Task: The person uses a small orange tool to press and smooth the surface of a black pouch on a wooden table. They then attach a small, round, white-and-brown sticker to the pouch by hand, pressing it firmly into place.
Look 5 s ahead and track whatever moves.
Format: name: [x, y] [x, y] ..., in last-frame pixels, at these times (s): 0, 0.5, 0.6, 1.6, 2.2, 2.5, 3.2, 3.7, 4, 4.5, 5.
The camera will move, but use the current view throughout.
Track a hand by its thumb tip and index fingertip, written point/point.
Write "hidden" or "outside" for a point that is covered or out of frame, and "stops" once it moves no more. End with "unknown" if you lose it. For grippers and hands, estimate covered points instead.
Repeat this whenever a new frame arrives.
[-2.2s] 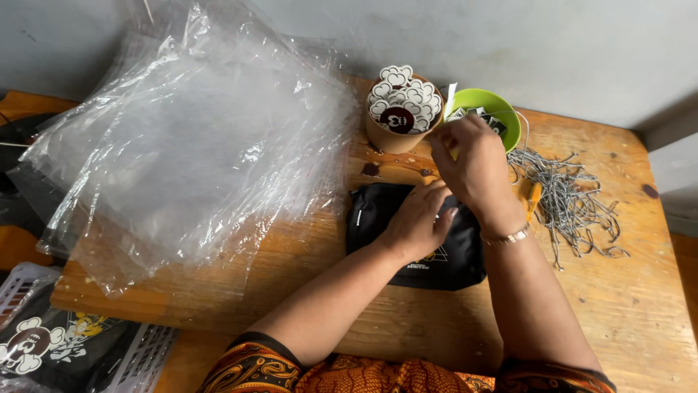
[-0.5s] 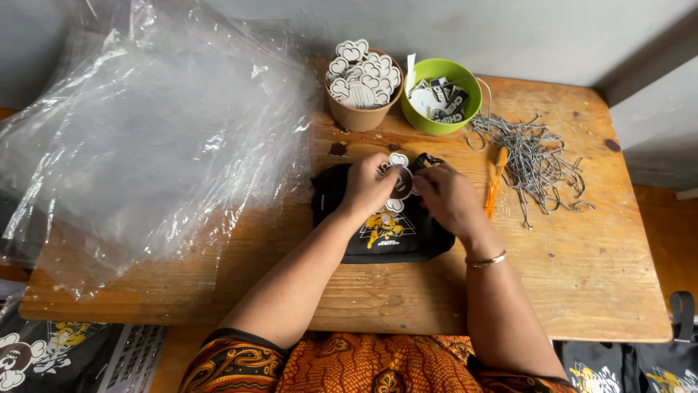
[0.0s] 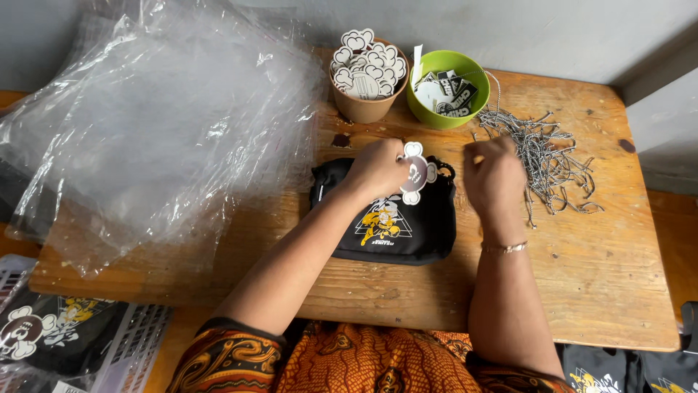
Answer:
white-and-brown skull-shaped tag: [413, 172] [413, 190] [414, 187] [413, 174] [415, 175] [418, 171] [409, 159] [412, 162] [412, 163] [416, 162] [420, 169]
left hand: [405, 159]/[401, 167] [410, 169]/[411, 173] [410, 166]/[410, 169] [415, 159]/[418, 149] [418, 160]/[420, 147] [417, 158]/[418, 143] [418, 154]/[421, 149] [419, 155]/[418, 158] [418, 155]/[419, 159] [423, 155]/[429, 147] [430, 165]/[434, 154]
right hand: [466, 153]/[467, 150] [469, 153]/[478, 149] [467, 155]/[476, 153] [436, 170]/[435, 164] [429, 150]/[436, 150] [428, 154]/[430, 155] [430, 151]/[434, 155] [429, 157]/[433, 161] [432, 153]/[436, 153] [428, 158]/[430, 158] [433, 155]/[435, 152]

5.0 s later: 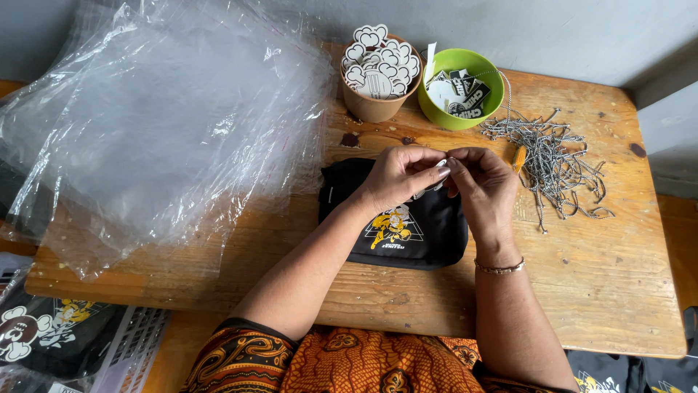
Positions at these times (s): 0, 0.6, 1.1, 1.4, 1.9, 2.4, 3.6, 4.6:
white-and-brown skull-shaped tag: [435, 175] [433, 167] [431, 186] [429, 184] [431, 188] [426, 180] [432, 200] [429, 217]
short metal ball chain: [447, 162] [444, 160] [439, 162] [436, 162] [438, 174] [432, 186] [438, 175] [424, 186]
left hand: [445, 171]/[450, 159] [440, 167]/[445, 160] [438, 162]/[442, 150] [435, 163]/[434, 147] [428, 156]/[424, 132] [414, 152]/[418, 133] [426, 173]/[435, 144] [405, 190]/[418, 173]
right hand: [449, 160]/[451, 157] [445, 160]/[451, 156] [441, 165]/[442, 163] [437, 166]/[440, 163] [437, 187]/[443, 177] [438, 196]/[433, 178] [442, 177]/[441, 182] [427, 188]/[430, 183]

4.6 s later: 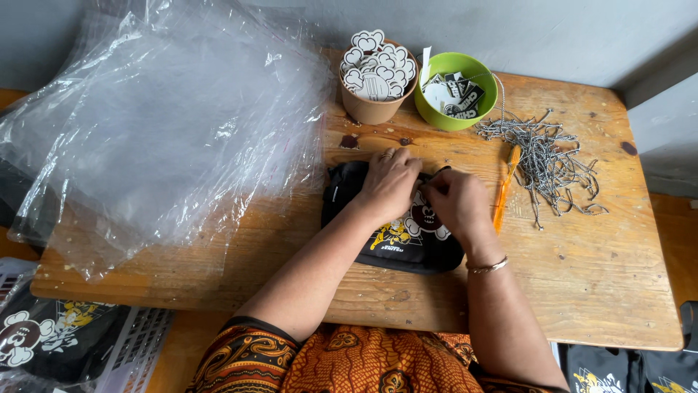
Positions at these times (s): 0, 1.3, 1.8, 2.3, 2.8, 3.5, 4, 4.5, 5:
white-and-brown skull-shaped tag: [428, 215] [408, 205] [406, 205] [409, 210] [407, 205] [410, 206] [410, 206] [411, 205] [419, 202]
black printed pouch: [394, 218] [383, 209] stops
short metal ball chain: [422, 184] hidden hidden hidden hidden hidden hidden hidden [433, 169]
left hand: [404, 189]/[416, 172] [429, 159]/[422, 160] [425, 153]/[416, 157] [425, 161]/[413, 162] [424, 160]/[419, 158] [426, 158]/[419, 160] [426, 160]/[423, 166] [423, 154]/[421, 160] [424, 159]/[425, 164]
right hand: [425, 186]/[427, 182] [417, 185]/[426, 187] [420, 185]/[424, 185] [417, 185]/[424, 186] [418, 185]/[423, 185] [419, 185]/[421, 186] [419, 185]/[424, 186] [424, 188]/[423, 182] [439, 175]/[438, 168]

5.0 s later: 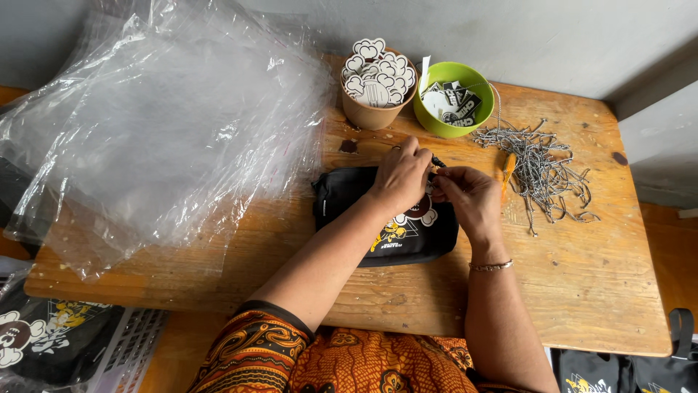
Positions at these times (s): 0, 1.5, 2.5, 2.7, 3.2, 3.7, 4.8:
left hand: [423, 165]/[424, 170] [425, 171]/[432, 162] [431, 170]/[430, 169] [429, 171]/[427, 171] [427, 167]/[431, 164] [424, 161]/[431, 156] [424, 158]/[430, 154]
right hand: [438, 180]/[437, 173] [439, 170]/[436, 165] [437, 170]/[437, 168] [436, 170]/[435, 168] [437, 172]/[438, 168] [430, 171]/[430, 166] [429, 165]/[430, 164]

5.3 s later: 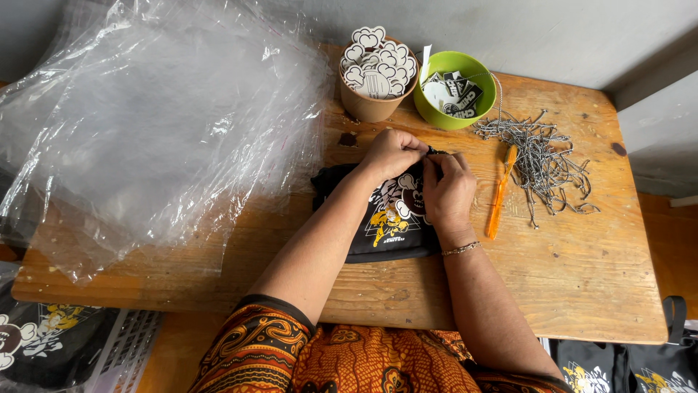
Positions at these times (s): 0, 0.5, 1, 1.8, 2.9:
right hand: [427, 159]/[430, 159] [423, 159]/[427, 158] [424, 159]/[429, 159] [424, 159]/[432, 159] [461, 161]/[453, 160]

